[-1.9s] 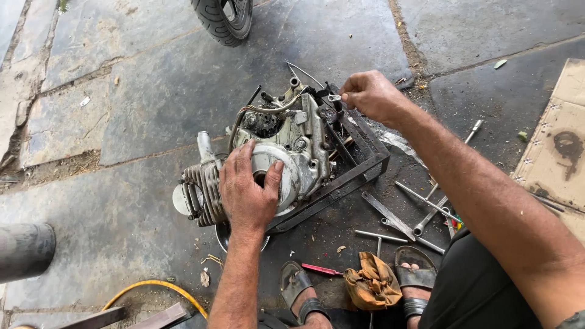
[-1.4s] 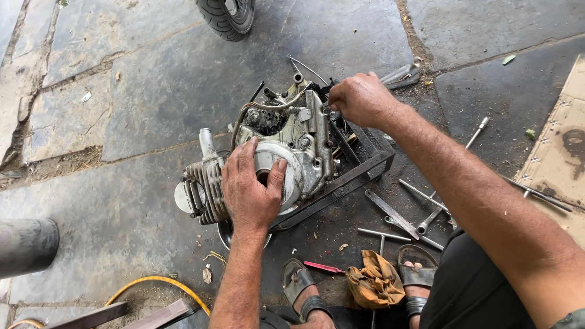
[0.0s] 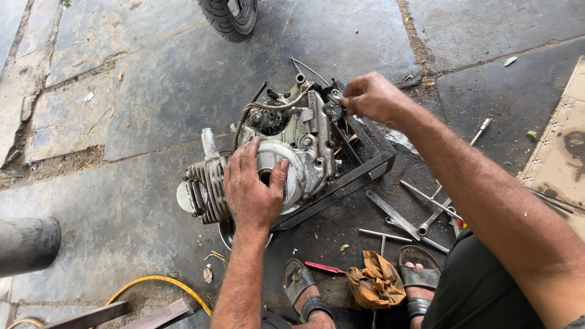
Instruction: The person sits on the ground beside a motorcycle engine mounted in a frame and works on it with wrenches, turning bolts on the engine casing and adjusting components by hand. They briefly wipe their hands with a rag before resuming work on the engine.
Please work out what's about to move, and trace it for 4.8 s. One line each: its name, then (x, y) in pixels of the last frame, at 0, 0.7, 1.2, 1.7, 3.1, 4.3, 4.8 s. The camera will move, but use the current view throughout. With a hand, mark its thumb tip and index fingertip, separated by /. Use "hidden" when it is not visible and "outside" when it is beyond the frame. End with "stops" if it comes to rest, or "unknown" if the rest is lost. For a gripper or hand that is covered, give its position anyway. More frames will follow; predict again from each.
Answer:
silver double-ended ring spanner: (375, 117) (348, 154) (382, 97) (348, 152) (381, 102) (378, 92) (364, 131)
right hand: (345, 103)/(342, 107) (331, 116)/(329, 127) (339, 109)/(339, 107) (333, 116)/(330, 123) (339, 108)/(341, 109) (332, 109)/(340, 107) (342, 110)/(338, 115)

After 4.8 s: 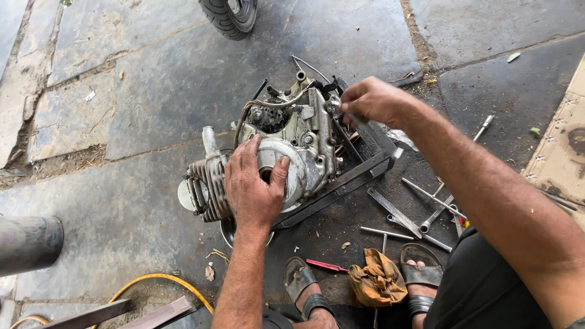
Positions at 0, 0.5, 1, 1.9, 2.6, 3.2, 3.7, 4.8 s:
silver double-ended ring spanner: (367, 130) (381, 101) (351, 148) (348, 151) (381, 87) (388, 97) (357, 145) (351, 148)
right hand: (345, 109)/(341, 114) (339, 109)/(340, 108) (334, 113)/(333, 118) (331, 116)/(330, 123) (341, 103)/(344, 103) (351, 98)/(349, 99) (333, 115)/(332, 122) (334, 112)/(331, 118)

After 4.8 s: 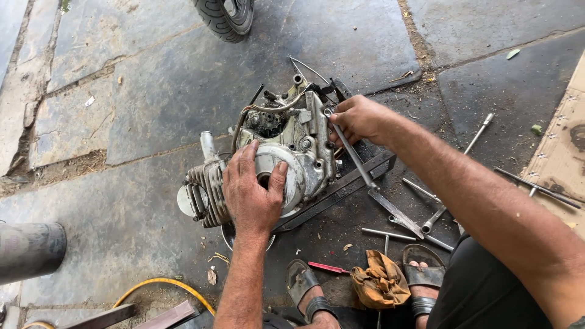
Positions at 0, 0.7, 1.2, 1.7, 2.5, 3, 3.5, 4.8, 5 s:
silver double-ended ring spanner: (351, 152) (379, 92) (347, 153) (381, 104) (368, 122) (376, 89) (351, 148) (379, 99) (375, 87)
right hand: (333, 116)/(330, 122) (338, 108)/(338, 108) (333, 126)/(328, 128) (343, 109)/(342, 106) (348, 106)/(345, 108) (341, 107)/(339, 107) (335, 118)/(330, 123) (339, 111)/(342, 111) (339, 101)/(343, 104)

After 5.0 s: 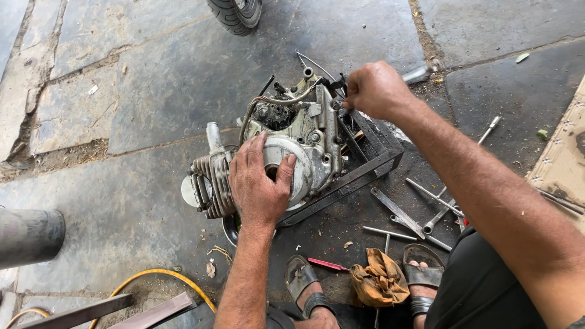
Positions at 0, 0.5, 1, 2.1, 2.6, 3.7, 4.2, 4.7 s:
silver double-ended ring spanner: (387, 86) (362, 145) (388, 92) (384, 82) (361, 142) (374, 121) (384, 89) (385, 107)
right hand: (350, 98)/(353, 102) (345, 115)/(337, 119) (347, 104)/(345, 100) (345, 97)/(348, 101) (345, 112)/(341, 116) (353, 99)/(349, 102) (343, 99)/(351, 104) (351, 97)/(353, 101)

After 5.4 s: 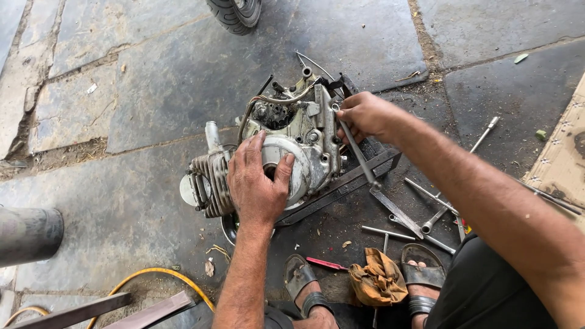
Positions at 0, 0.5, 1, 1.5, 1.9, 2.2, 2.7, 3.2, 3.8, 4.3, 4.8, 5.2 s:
silver double-ended ring spanner: (356, 150) (387, 86) (356, 149) (385, 88) (361, 141) (390, 92) (386, 87) (375, 127) (384, 79) (370, 130) (385, 83) (355, 147)
right hand: (338, 112)/(335, 121) (345, 102)/(347, 101) (338, 114)/(337, 124) (344, 105)/(348, 105) (344, 111)/(340, 118) (350, 100)/(348, 99) (340, 101)/(346, 102) (354, 110)/(348, 113) (345, 98)/(347, 100) (350, 109)/(345, 111) (344, 98)/(346, 100) (340, 116)/(336, 119)

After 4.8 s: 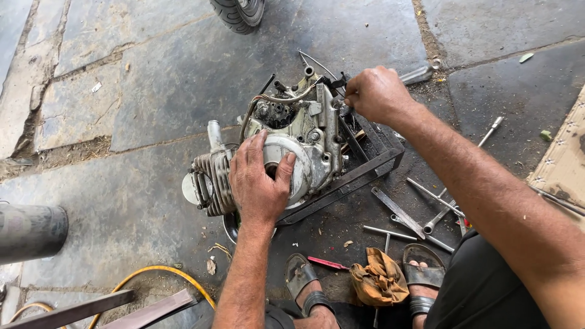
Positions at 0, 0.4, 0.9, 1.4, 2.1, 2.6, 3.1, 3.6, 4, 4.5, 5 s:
silver double-ended ring spanner: (388, 84) (358, 148) (390, 93) (356, 150) (387, 80) (358, 143) (386, 91) (364, 142) (388, 104) (384, 82) (361, 142)
right hand: (347, 99)/(349, 101) (343, 117)/(339, 120) (350, 104)/(349, 102) (344, 115)/(341, 121) (349, 96)/(349, 95) (341, 109)/(338, 116) (346, 103)/(346, 101) (338, 115)/(341, 122) (357, 99)/(353, 96) (349, 96)/(349, 98) (343, 114)/(341, 122)

